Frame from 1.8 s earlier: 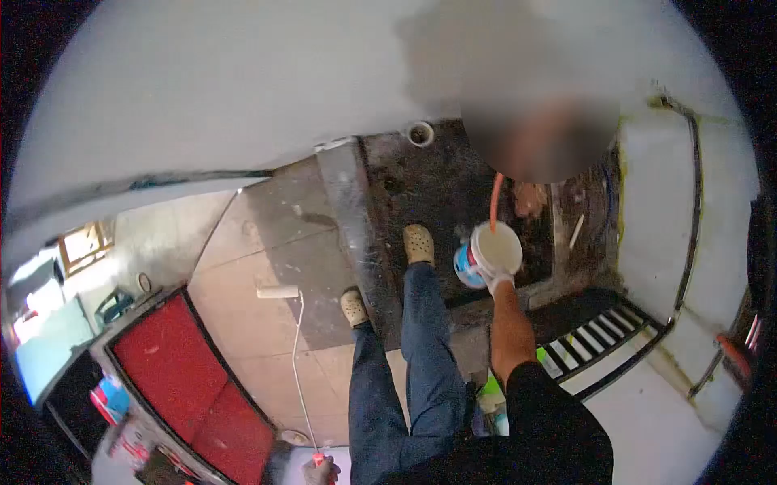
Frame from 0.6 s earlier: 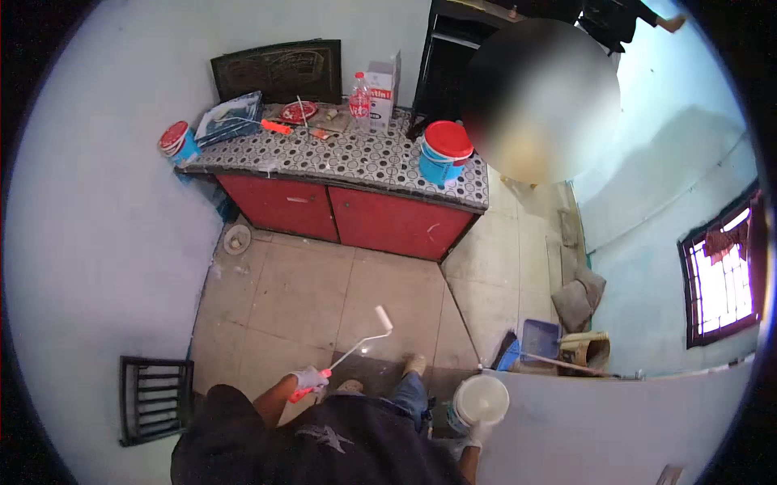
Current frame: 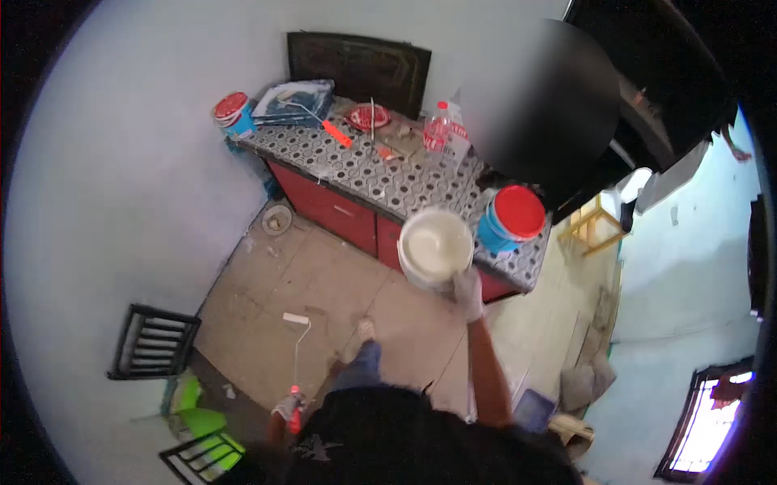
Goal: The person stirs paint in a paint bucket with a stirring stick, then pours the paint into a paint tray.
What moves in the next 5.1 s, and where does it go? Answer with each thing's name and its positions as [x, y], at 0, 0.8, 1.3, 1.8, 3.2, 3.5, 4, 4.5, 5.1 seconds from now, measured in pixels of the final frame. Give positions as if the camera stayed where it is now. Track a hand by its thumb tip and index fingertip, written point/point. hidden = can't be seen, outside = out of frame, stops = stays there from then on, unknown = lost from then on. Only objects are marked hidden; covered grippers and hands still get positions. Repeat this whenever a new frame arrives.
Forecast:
open blue and white paint bucket: [435, 249] [412, 172] stops
long paint roller with orange handle: [296, 364] [268, 298] [246, 263] [235, 245] [240, 193] [219, 145] [272, 116] [287, 115] [292, 117]
thin paint-coated stirring stick: [373, 122] [373, 122] [373, 119] [382, 112] hidden [420, 162] [418, 167] [412, 152] [423, 166]
left hand: [301, 397]/[302, 402] [273, 326]/[270, 332] [248, 283]/[244, 288] [232, 270]/[227, 273] [224, 224]/[216, 231] [194, 186]/[189, 192] [260, 138]/[257, 144] [274, 132]/[274, 139] [390, 156]/[386, 153]
right hand: [454, 271]/[450, 267] [430, 161]/[442, 174] [369, 137]/[373, 142] [391, 121]/[398, 129] [435, 169]/[444, 173] [426, 165]/[436, 171] [425, 170]/[432, 177] [419, 158]/[424, 166] [423, 180]/[428, 186]

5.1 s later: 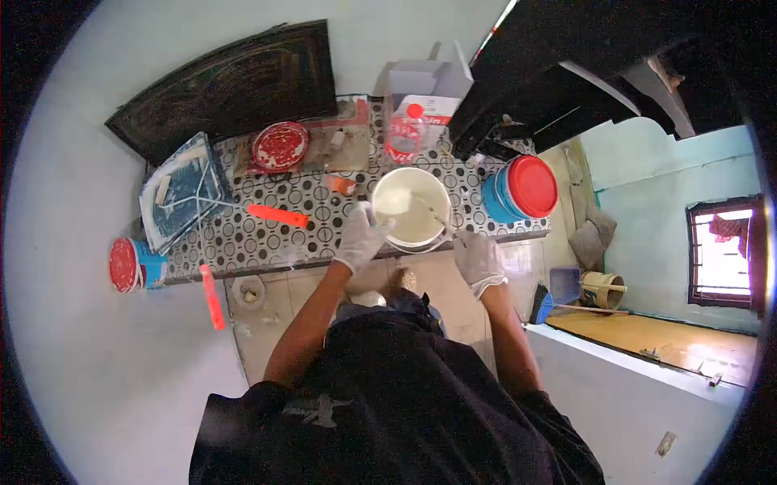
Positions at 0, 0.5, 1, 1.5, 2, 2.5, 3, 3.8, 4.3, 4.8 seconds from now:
open blue and white paint bucket: [410, 209] [437, 217] [444, 217] [442, 218] [444, 215] [447, 210] [446, 213] [447, 214] [446, 211] [445, 207]
thin paint-coated stirring stick: [438, 218] [470, 220] [447, 251] [474, 238] [481, 236] [446, 229] [479, 234] [467, 234] [453, 237] [462, 229]
left hand: [387, 224]/[371, 216] [419, 209]/[422, 183] [433, 203]/[452, 181] [437, 196]/[455, 179] [444, 191]/[461, 178] [453, 185]/[464, 173] [447, 187]/[467, 176] [446, 191]/[462, 177] [446, 187]/[461, 174] [446, 178]/[461, 170]
right hand: [457, 244]/[460, 242] [481, 252]/[481, 247] [469, 271]/[466, 277] [477, 262]/[475, 268] [484, 256]/[481, 259] [452, 250]/[451, 249] [471, 262]/[469, 263] [472, 255]/[472, 261] [471, 254]/[473, 257] [467, 254]/[466, 252]

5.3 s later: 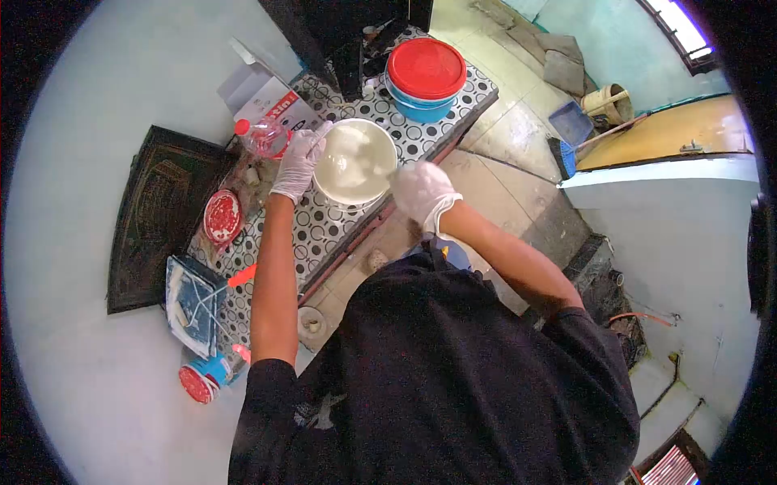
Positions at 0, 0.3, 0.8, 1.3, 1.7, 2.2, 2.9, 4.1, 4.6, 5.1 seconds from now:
open blue and white paint bucket: [354, 162] [353, 164] [355, 174] [358, 178] [365, 177] [379, 175] [392, 162] [366, 196] [373, 198] [331, 208]
thin paint-coated stirring stick: [381, 173] [382, 155] [370, 169] [384, 198] [371, 207] [404, 194] [414, 183] [376, 186] [388, 203] [338, 190]
left hand: [324, 142]/[328, 124] [315, 158]/[311, 144] [337, 205]/[315, 197] [338, 206]/[313, 193] [343, 206]/[318, 190] [351, 196]/[330, 178] [361, 172]/[346, 148] [323, 196]/[316, 181] [333, 210]/[323, 196] [301, 185]/[303, 170]
right hand: [402, 193]/[405, 190] [413, 178]/[417, 176] [392, 190]/[395, 186] [401, 208]/[403, 201] [414, 213]/[414, 207] [429, 215]/[432, 210] [439, 206]/[440, 205] [413, 204]/[419, 199] [409, 209]/[417, 204] [382, 203]/[384, 201]

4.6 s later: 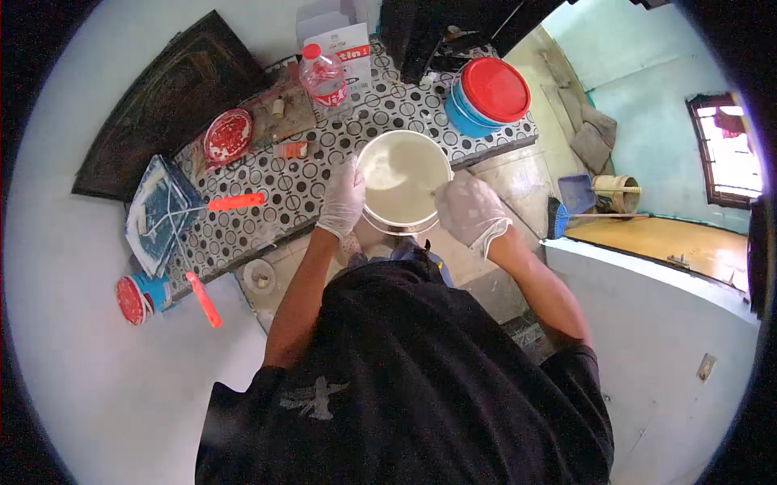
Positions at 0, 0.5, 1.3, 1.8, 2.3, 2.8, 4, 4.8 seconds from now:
open blue and white paint bucket: [403, 179] [359, 171] [373, 156] [383, 155] [383, 152] stops
thin paint-coated stirring stick: [425, 190] [383, 156] [396, 181] [410, 176] [412, 166] [394, 178] [407, 170] [418, 148]
left hand: [359, 174]/[356, 156] [342, 135]/[349, 122] [375, 119]/[383, 112] [399, 118]/[402, 113] [405, 114]/[409, 110] [409, 117]/[411, 112] stops
right hand: [443, 204]/[451, 203] [422, 187]/[424, 186] [417, 194]/[424, 200] [427, 196]/[429, 199] [426, 186]/[427, 188] [424, 183]/[430, 184] [426, 180]/[427, 184] [422, 187]/[419, 183]

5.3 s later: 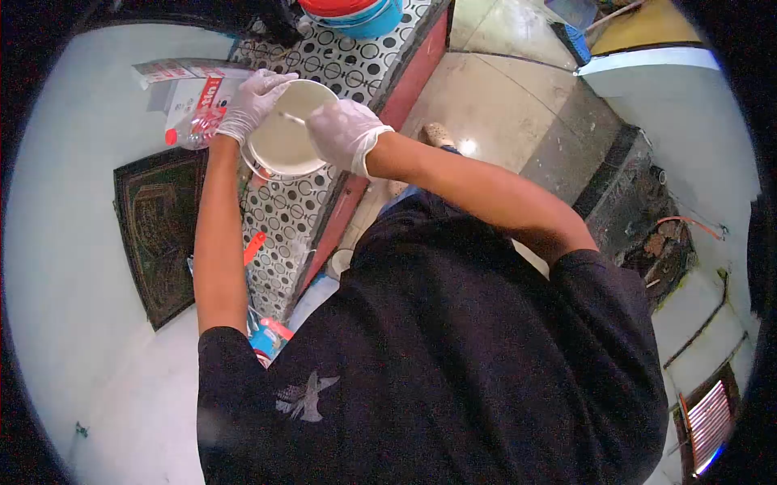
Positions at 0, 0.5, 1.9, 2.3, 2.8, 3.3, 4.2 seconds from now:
open blue and white paint bucket: [293, 129] [293, 130] [298, 127] [301, 125] [306, 122] stops
thin paint-coated stirring stick: [294, 119] [311, 130] [331, 143] [327, 116] [343, 128] [332, 131] [331, 96]
left hand: [288, 86]/[293, 77] [283, 87]/[288, 78] [292, 84]/[298, 74] [292, 82]/[299, 72] [302, 77]/[306, 69] stops
right hand: [326, 151]/[328, 148] [343, 145]/[345, 142] [360, 131]/[363, 128] [359, 123]/[359, 122] [360, 121]/[360, 118] [352, 117]/[354, 115] [354, 99]/[357, 98]

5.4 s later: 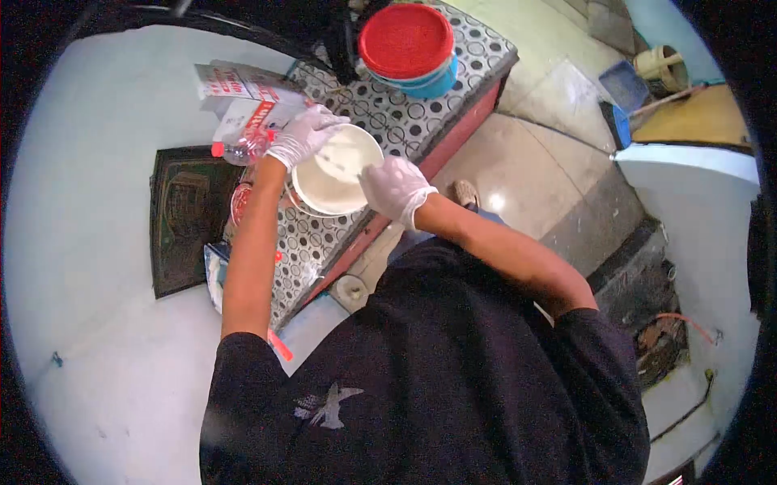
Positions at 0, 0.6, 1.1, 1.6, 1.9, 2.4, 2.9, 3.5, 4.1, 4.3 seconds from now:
open blue and white paint bucket: [336, 171] [337, 169] [333, 169] [330, 169] [329, 170] [325, 170] [322, 176] [324, 179] [323, 183] [321, 192]
thin paint-coated stirring stick: [342, 171] [359, 176] [353, 177] [363, 171] [345, 163] [331, 160] [333, 162] [345, 189] [347, 164] [349, 171]
left hand: [337, 130]/[344, 121] [340, 129]/[344, 124] [337, 128]/[341, 122] [327, 130]/[331, 126] [324, 129]/[327, 121] [316, 132]/[321, 121] [315, 138]/[321, 126] [323, 142]/[332, 131] [318, 144]/[308, 144] [304, 158]/[302, 155]
right hand: [369, 191]/[372, 189] [388, 175]/[398, 176] [370, 176]/[383, 175] [381, 178]/[391, 169] [367, 175]/[378, 175] [363, 185]/[369, 182] [365, 186]/[372, 182] [376, 197]/[376, 187] [386, 186]/[390, 184] [388, 192]/[394, 189]

